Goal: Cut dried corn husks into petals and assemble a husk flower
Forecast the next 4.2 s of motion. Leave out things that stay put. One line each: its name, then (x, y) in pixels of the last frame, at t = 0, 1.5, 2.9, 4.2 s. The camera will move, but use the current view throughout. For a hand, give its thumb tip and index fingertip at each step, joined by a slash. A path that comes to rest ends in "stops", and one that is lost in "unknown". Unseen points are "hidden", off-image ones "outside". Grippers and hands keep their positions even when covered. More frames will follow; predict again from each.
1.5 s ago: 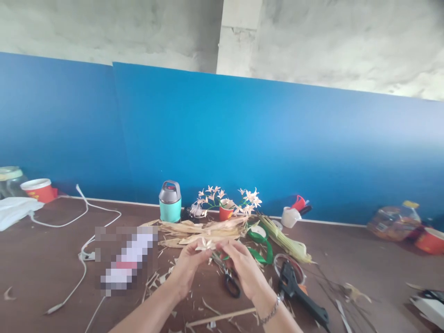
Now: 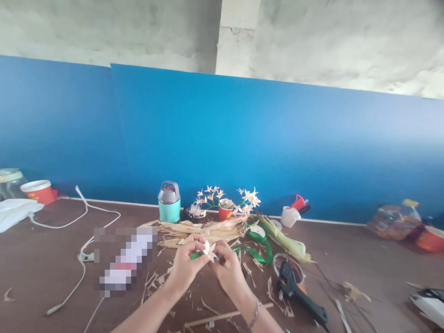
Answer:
right hand: (209, 257)/(206, 260) (219, 255)/(214, 246) (215, 259)/(219, 264) (218, 249)/(218, 257)

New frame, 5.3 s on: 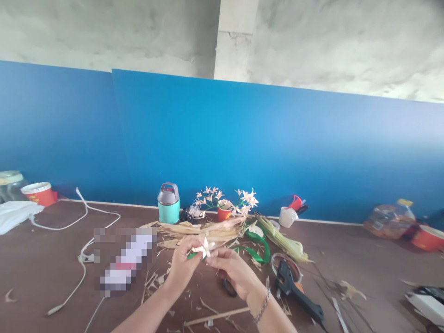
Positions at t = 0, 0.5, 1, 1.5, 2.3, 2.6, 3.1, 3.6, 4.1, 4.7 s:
small pale husk flower: (206, 248) (203, 243) (205, 249) (194, 257) hidden hidden (198, 261) stops
thin dried corn husk strip: hidden hidden hidden hidden hidden hidden hidden hidden (204, 258) (196, 248)
left hand: (202, 251)/(203, 252) (198, 247)/(198, 246) (200, 250)/(201, 252) (188, 260)/(191, 259) (190, 269)/(192, 270) (189, 272)/(193, 269) (184, 249)/(187, 244) (191, 252)/(193, 251) (206, 259)/(208, 264) (188, 243)/(186, 241)
right hand: (207, 260)/(212, 263) (221, 248)/(219, 251) (268, 254)/(260, 257) (304, 281)/(295, 277) (309, 320)/(298, 303) (302, 296)/(299, 295) (238, 250)/(234, 251) (238, 247)/(235, 253) (207, 273)/(201, 279) (228, 253)/(212, 235)

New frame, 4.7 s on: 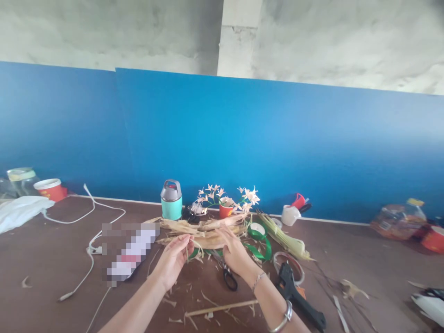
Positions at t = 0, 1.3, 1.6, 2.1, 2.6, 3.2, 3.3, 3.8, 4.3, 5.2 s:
black-handled scissors: (226, 272) (222, 256) (223, 267) stops
thin dried corn husk strip: (198, 243) (193, 243) (188, 242) (194, 245) (193, 247) (192, 247) (192, 248) (193, 251) stops
left hand: (190, 238)/(189, 236) (192, 240)/(191, 237) (187, 235)/(186, 233) (195, 241)/(194, 241) (193, 240)/(194, 239) (193, 241)/(193, 239) (193, 241)/(193, 240) (196, 244)/(196, 241) stops
right hand: (229, 249)/(214, 231) (219, 260)/(218, 262) (223, 280)/(223, 279) (215, 278)/(218, 271) (218, 276)/(221, 271) (220, 279)/(223, 275) (220, 280)/(223, 276) (220, 284)/(223, 276) stops

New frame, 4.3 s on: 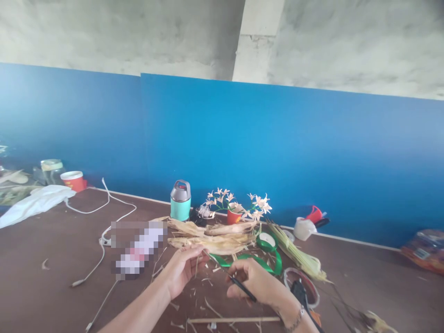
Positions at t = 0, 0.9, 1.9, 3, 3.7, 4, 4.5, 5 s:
black-handled scissors: (228, 275) (228, 274) (235, 254) (237, 254) (216, 264) stops
thin dried corn husk strip: (199, 255) (202, 257) (213, 257) (213, 254) (209, 249) (208, 252) stops
left hand: (202, 249)/(203, 247) (204, 249)/(204, 247) (213, 257)/(208, 264) (212, 255)/(210, 262) (210, 254)/(211, 253) (210, 255)/(212, 249) (207, 253)/(207, 257) (207, 254)/(209, 259)
right hand: (227, 294)/(230, 286) (225, 295)/(230, 285) (222, 261)/(227, 253) (224, 255)/(228, 249) (223, 278)/(214, 267) (225, 280)/(216, 270) (227, 280)/(215, 265) (223, 278)/(213, 270)

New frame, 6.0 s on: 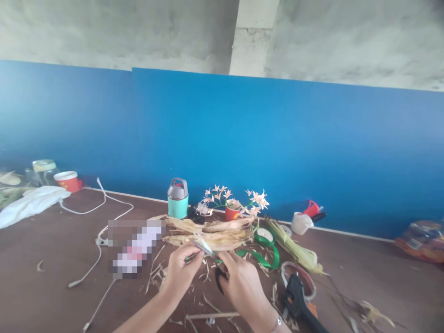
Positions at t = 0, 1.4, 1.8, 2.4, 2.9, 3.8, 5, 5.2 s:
black-handled scissors: (216, 260) (228, 255) (226, 256) (218, 259) (217, 261) (218, 264) (233, 267) (231, 268)
thin dried corn husk strip: (203, 253) (212, 265) (215, 271) (207, 256) (206, 260) (207, 261) (211, 259) (212, 261)
left hand: (203, 253)/(206, 259) (212, 264)/(215, 271) (216, 272)/(212, 273) (207, 252)/(203, 257) (208, 255)/(207, 258) (209, 255)/(209, 261) (211, 256)/(210, 264) (215, 262)/(213, 268)
right hand: (229, 276)/(216, 261) (216, 262)/(220, 252) (215, 266)/(220, 252) (214, 272)/(209, 260) (226, 275)/(214, 261) (230, 278)/(214, 260) (234, 278)/(237, 270) (235, 280)/(235, 268)

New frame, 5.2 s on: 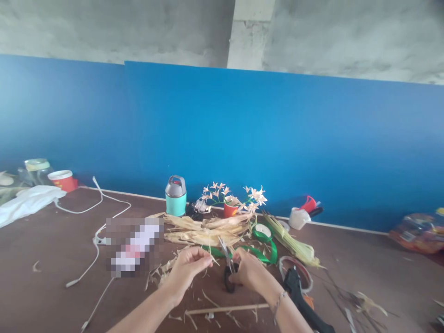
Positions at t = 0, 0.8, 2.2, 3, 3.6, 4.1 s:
thin dried corn husk strip: (211, 257) (213, 260) (215, 259) (216, 265) (215, 261) (215, 260)
left hand: (214, 258)/(211, 264) (218, 266)/(214, 275) (217, 267)/(215, 271) (218, 267)/(214, 276) (216, 264)/(214, 270) (219, 267)/(216, 272)
right hand: (234, 276)/(234, 263) (222, 262)/(219, 272) (221, 262)/(217, 268) (224, 268)/(220, 271) (237, 241)/(238, 251) (220, 263)/(217, 264)

